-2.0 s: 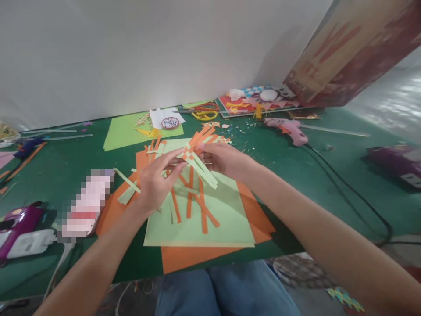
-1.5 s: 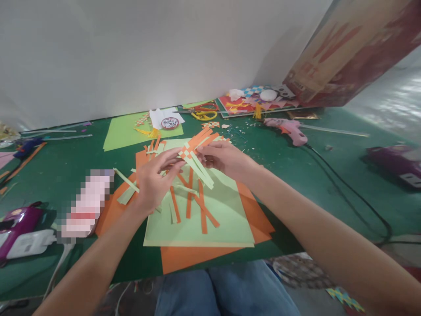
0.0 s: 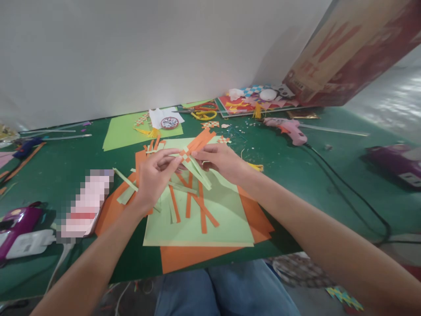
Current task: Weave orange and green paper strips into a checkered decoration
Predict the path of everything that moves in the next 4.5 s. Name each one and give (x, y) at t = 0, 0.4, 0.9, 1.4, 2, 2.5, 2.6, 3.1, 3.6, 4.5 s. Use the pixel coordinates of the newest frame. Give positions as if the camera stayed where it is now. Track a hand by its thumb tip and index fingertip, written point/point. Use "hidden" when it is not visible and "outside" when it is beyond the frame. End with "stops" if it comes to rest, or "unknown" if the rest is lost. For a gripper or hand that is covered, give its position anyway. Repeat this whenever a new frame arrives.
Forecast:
left hand: (184, 157)/(182, 152) (183, 156)/(182, 158) (184, 158)/(184, 160) (186, 161)/(184, 159) (189, 167)/(187, 160) (191, 166)/(187, 159) (191, 165)/(187, 159) (186, 159)/(182, 157) (188, 162)/(184, 158) (185, 159)/(182, 153)
right hand: (189, 153)/(203, 162) (190, 155)/(198, 162) (189, 155)/(200, 162) (191, 152)/(200, 161) (191, 149)/(195, 158) (193, 150)/(196, 153) (193, 151)/(198, 153) (190, 153)/(201, 160) (189, 153)/(200, 161) (189, 162)/(198, 164)

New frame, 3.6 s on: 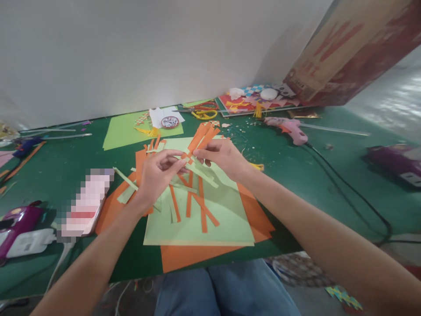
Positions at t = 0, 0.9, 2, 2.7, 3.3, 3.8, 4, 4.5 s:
left hand: (189, 161)/(185, 157) (186, 158)/(182, 152) (188, 162)/(181, 158) (187, 161)/(179, 156) (185, 157)/(181, 160) (189, 161)/(182, 154) (189, 161)/(182, 145) (190, 161)/(184, 151)
right hand: (190, 152)/(201, 160) (189, 161)/(198, 164) (191, 163)/(199, 165) (188, 163)/(205, 165) (188, 162)/(210, 163) (188, 158)/(201, 167) stops

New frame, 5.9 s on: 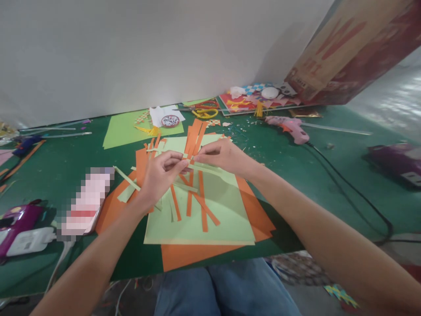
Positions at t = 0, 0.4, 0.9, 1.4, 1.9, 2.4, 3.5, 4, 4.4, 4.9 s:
woven orange and green paper strips: (191, 159) (191, 160) (192, 161) (192, 161) (193, 158) (193, 161) (194, 160) (193, 160) (182, 152) (189, 160)
left hand: (193, 160)/(185, 161) (193, 160)/(186, 162) (193, 159)/(187, 164) (193, 160)/(188, 165) (191, 172)/(185, 158) (192, 170)/(191, 165) (191, 170)/(196, 165) (187, 163)/(190, 163) (177, 151)/(176, 157) (191, 167)/(180, 156)
right hand: (193, 158)/(203, 167) (192, 160)/(204, 169) (191, 157)/(199, 160) (191, 156)/(199, 160) (196, 151)/(203, 157) (193, 155)/(204, 161) (194, 155)/(199, 161) (194, 156)/(196, 165) (200, 134)/(197, 148) (188, 161)/(202, 168)

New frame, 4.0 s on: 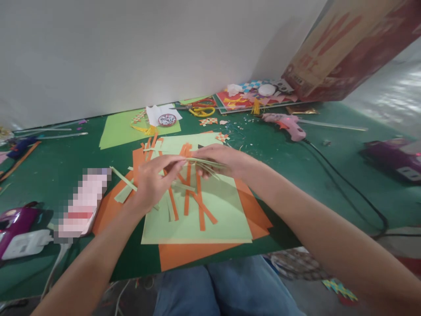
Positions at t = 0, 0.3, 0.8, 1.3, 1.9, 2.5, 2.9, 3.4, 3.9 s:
woven orange and green paper strips: (189, 160) (178, 152) (185, 160) stops
left hand: (183, 163)/(186, 163) (173, 150)/(172, 156) (187, 166)/(176, 156) (189, 164)/(178, 156) (189, 162)/(177, 153) (191, 163)/(179, 157) (187, 159)/(177, 155) (192, 170)/(181, 150) (191, 167)/(181, 150)
right hand: (190, 155)/(192, 165) (195, 133)/(193, 147) (184, 161)/(198, 167) (188, 161)/(196, 166) (190, 159)/(196, 164) (187, 162)/(197, 166) (189, 162)/(195, 169) stops

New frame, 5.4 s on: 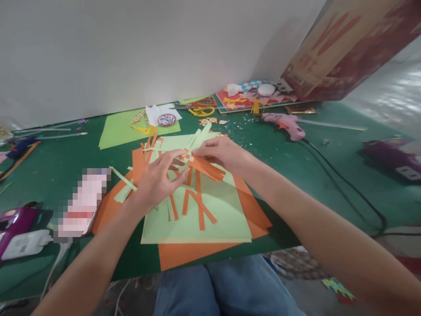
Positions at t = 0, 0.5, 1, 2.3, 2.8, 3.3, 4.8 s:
left hand: (185, 170)/(186, 154) (187, 169)/(185, 156) (187, 169)/(186, 158) (191, 163)/(180, 177) (186, 159)/(183, 163) (183, 155)/(181, 160) (182, 159)/(183, 165)
right hand: (189, 155)/(203, 158) (188, 156)/(203, 159) (189, 156)/(203, 160) (184, 161)/(206, 160) (184, 160)/(208, 160) (188, 158)/(193, 163) (184, 160)/(202, 162)

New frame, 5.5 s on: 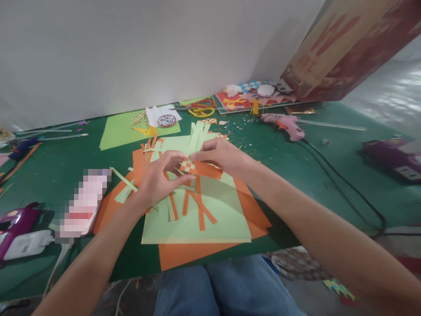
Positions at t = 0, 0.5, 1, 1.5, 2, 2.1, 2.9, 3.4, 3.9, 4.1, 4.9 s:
left hand: (194, 178)/(185, 160) (194, 173)/(183, 161) (188, 167)/(184, 160) (186, 164)/(182, 165) (183, 164)/(178, 159) (183, 163)/(180, 161) (183, 159)/(181, 164) (184, 159)/(183, 166) (184, 161)/(180, 158) (183, 164)/(183, 159) (181, 157)/(182, 163)

